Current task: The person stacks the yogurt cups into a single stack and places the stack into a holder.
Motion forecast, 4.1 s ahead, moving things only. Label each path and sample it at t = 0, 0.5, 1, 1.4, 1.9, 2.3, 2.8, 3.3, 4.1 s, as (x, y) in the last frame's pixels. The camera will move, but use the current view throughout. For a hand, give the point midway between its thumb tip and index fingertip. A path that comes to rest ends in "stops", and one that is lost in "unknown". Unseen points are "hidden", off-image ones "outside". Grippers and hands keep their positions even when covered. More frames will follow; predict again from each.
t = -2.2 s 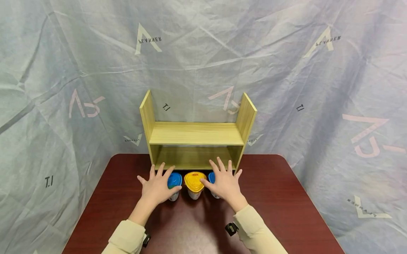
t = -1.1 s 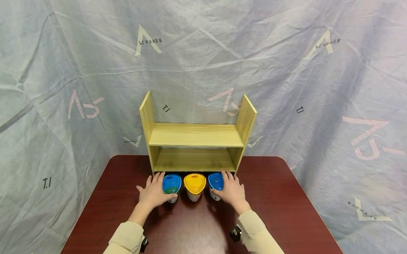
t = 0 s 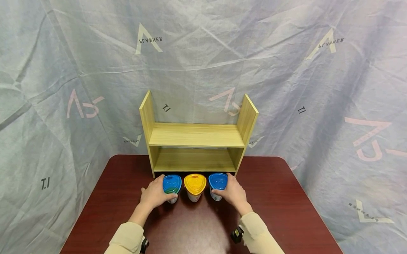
yogurt cup with blue lid: (218, 186) (218, 186) (222, 182) (221, 179) (221, 176) (220, 173) (216, 170) (211, 168) (200, 170)
right hand: (228, 181) (228, 181) (231, 176) (232, 174) (231, 170) (229, 167) (226, 164) (220, 161) (208, 162)

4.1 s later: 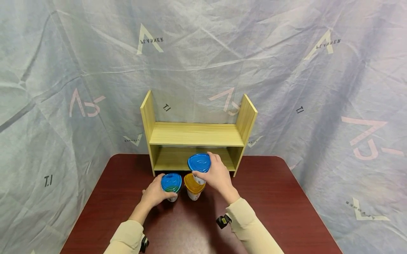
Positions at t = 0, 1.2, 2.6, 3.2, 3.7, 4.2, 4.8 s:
yogurt cup with blue lid: (200, 168) (188, 166) (172, 170) stops
right hand: (208, 161) (197, 160) (180, 163) (179, 163) (177, 165) (178, 164) (179, 162)

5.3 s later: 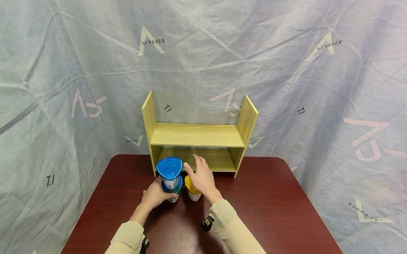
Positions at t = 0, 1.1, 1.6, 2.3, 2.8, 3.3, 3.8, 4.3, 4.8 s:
yogurt cup with yellow lid: (193, 188) (194, 186) (194, 186) (194, 186) (196, 183) (197, 174) (198, 168) (196, 161) (193, 156)
right hand: (197, 158) (202, 178) (203, 181) (203, 181) (205, 177) (206, 168) (206, 162) (204, 154) (202, 149)

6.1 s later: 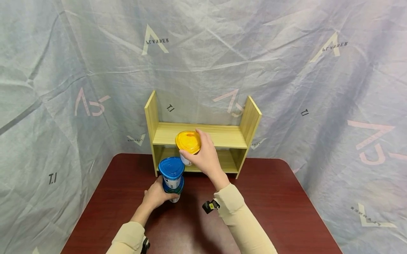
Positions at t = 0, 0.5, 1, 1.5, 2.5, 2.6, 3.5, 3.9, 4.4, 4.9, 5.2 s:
yogurt cup with yellow lid: (188, 147) (182, 147) (177, 148) (173, 150) stops
right hand: (196, 140) (190, 139) (184, 140) (180, 142) (179, 144) (178, 144) (181, 143) (182, 143) (182, 143) (196, 139) (209, 145)

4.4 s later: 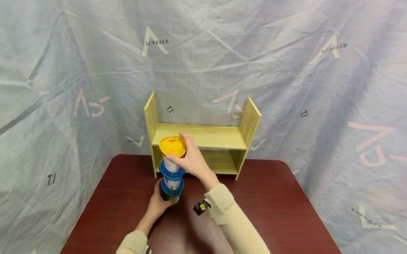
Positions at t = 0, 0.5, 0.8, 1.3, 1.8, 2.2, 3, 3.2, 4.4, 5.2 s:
right hand: (182, 144) (195, 140) (209, 146) (220, 151) (227, 152) (232, 150) (242, 148) (245, 147) (256, 144) (255, 141)

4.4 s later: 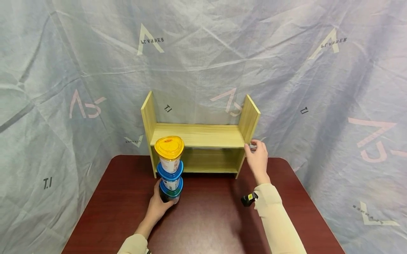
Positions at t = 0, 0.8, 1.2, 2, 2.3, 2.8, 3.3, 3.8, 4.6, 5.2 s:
yogurt cup with blue lid and green spoon: (171, 193) (171, 193) (171, 193) (171, 193) (171, 193) (171, 194) (173, 192) (175, 190) (180, 182) (183, 177)
yogurt cup with blue lid: (170, 177) (170, 177) (170, 177) (170, 177) (170, 177) (170, 177) (172, 176) (174, 172) (179, 163) (182, 158)
yogurt cup with yellow lid: (170, 153) (170, 153) (170, 153) (170, 153) (170, 153) (170, 154) (171, 152) (174, 148) (178, 137) (179, 131)
left hand: (176, 188) (176, 187) (176, 187) (177, 186) (177, 186) (177, 187) (179, 186) (181, 184) (186, 176) (191, 171)

